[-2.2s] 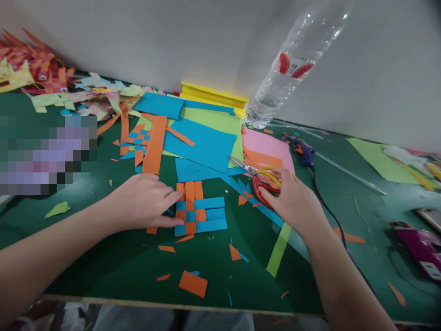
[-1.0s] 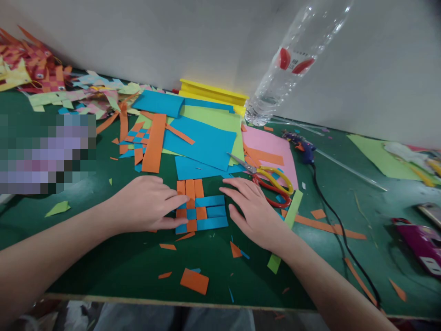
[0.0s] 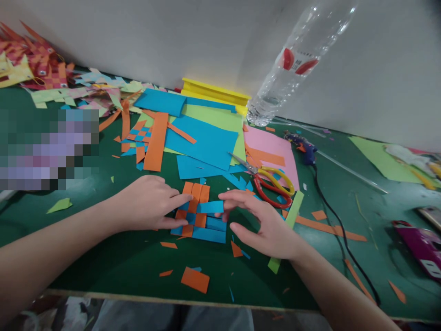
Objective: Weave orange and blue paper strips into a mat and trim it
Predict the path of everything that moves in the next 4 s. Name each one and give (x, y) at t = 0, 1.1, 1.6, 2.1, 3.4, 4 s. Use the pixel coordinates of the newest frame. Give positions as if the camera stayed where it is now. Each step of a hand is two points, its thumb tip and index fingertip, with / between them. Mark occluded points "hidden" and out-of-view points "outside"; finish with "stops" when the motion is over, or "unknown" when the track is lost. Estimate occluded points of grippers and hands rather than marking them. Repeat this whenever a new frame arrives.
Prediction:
right hand: (232, 222)/(217, 199) (307, 167)/(309, 156) (223, 213)/(223, 205) (222, 219)/(220, 213) (224, 212)/(216, 204) (216, 242)/(211, 187)

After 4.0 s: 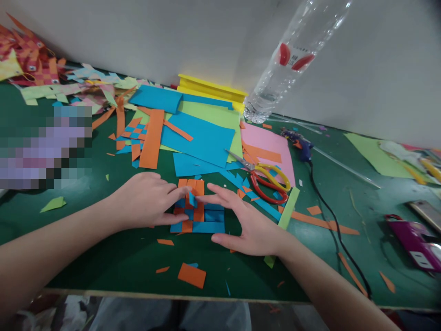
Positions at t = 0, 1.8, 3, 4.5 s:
purple hot glue gun: (300, 143) (297, 134) (238, 177) (240, 176)
left hand: (187, 211)/(184, 192) (172, 189)/(185, 192) (184, 190)/(174, 195) (184, 193)/(176, 196)
right hand: (212, 238)/(206, 183) (291, 148)/(301, 140) (252, 190)/(249, 173) (253, 190)/(252, 172)

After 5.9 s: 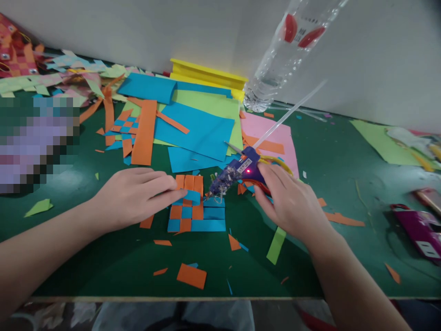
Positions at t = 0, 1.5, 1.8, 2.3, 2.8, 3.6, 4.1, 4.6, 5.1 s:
red and yellow scissors: (269, 167) (269, 167) (269, 167) (269, 167) (269, 167) (270, 166) (261, 180) (254, 191) (258, 190)
purple hot glue gun: (240, 169) (296, 147) (310, 138) (312, 126) (299, 122) (305, 128) stops
left hand: (179, 189)/(175, 191) (173, 191)/(194, 183) (174, 190)/(186, 187) (177, 190)/(185, 187) (176, 191)/(186, 186) (183, 195)/(183, 190) (185, 199)/(184, 190) (184, 199)/(185, 201) (183, 201)/(185, 202)
right hand: (257, 183)/(255, 166) (292, 168)/(301, 146) (303, 158)/(319, 142) (302, 136)/(313, 138) (297, 125)/(310, 121) (269, 171)/(270, 158) (264, 171)/(263, 174) (249, 182)/(253, 183) (255, 183)/(258, 184)

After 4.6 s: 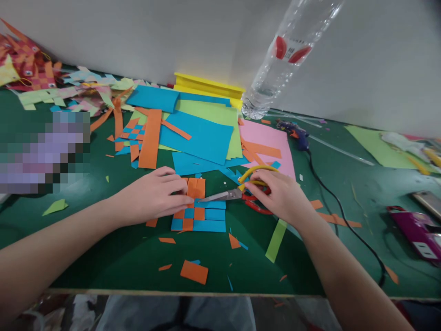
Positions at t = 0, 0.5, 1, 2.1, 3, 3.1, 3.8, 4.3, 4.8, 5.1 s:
red and yellow scissors: (251, 190) (254, 190) (258, 188) (257, 190) (258, 190) (261, 189) (268, 177) stops
left hand: (187, 200)/(188, 202) (186, 201)/(187, 203) (186, 202)/(188, 203) (186, 202)/(187, 203) (185, 202)/(188, 203) (186, 203)/(188, 204) (181, 194)/(200, 192) (181, 192)/(198, 187) (181, 188)/(189, 182) (183, 190)/(184, 191)
right hand: (247, 184)/(252, 186) (253, 185)/(256, 186) (257, 182)/(261, 183) (256, 183)/(260, 184) (256, 183)/(260, 184) (259, 181)/(263, 182) (278, 168)/(277, 173) (275, 168)/(276, 173) (269, 173)/(273, 175) (275, 171)/(274, 173)

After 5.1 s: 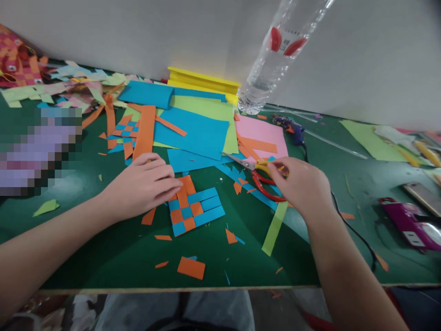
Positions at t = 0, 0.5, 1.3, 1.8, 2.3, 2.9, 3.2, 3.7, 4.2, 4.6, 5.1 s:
orange and blue woven paper mat: (193, 204) (193, 205) (192, 204) (192, 205) (193, 205) (193, 205) (193, 205) (191, 202) (186, 197) stops
left hand: (179, 187)/(180, 188) (179, 200)/(184, 196) (180, 201)/(185, 195) (180, 201)/(184, 196) (182, 202)/(185, 197) (181, 201)/(186, 197) (181, 201)/(185, 196) (179, 198)/(180, 194) (178, 189)/(172, 191) (182, 193)/(186, 189) (186, 209)/(193, 203)
right hand: (271, 166)/(270, 169) (202, 185)/(202, 181) (192, 183)/(193, 181) (196, 177)/(197, 183) (208, 163)/(208, 169) (219, 146)/(221, 154) (222, 147)/(224, 153) (238, 146)/(237, 148) (264, 146)/(262, 149) (239, 166)/(239, 170) (217, 195)/(206, 182)

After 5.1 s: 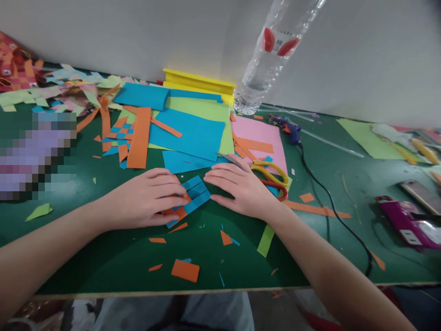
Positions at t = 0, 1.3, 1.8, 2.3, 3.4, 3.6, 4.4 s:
left hand: (180, 211)/(187, 204) (181, 213)/(189, 206) (178, 204)/(180, 204) (175, 203)/(188, 194) (164, 199)/(178, 207) (165, 200)/(177, 206) (167, 204)/(177, 207)
right hand: (211, 196)/(201, 184) (208, 205)/(195, 190) (207, 218)/(192, 182) (206, 224)/(191, 196) (291, 128)/(299, 121) (284, 122)/(291, 115) unknown

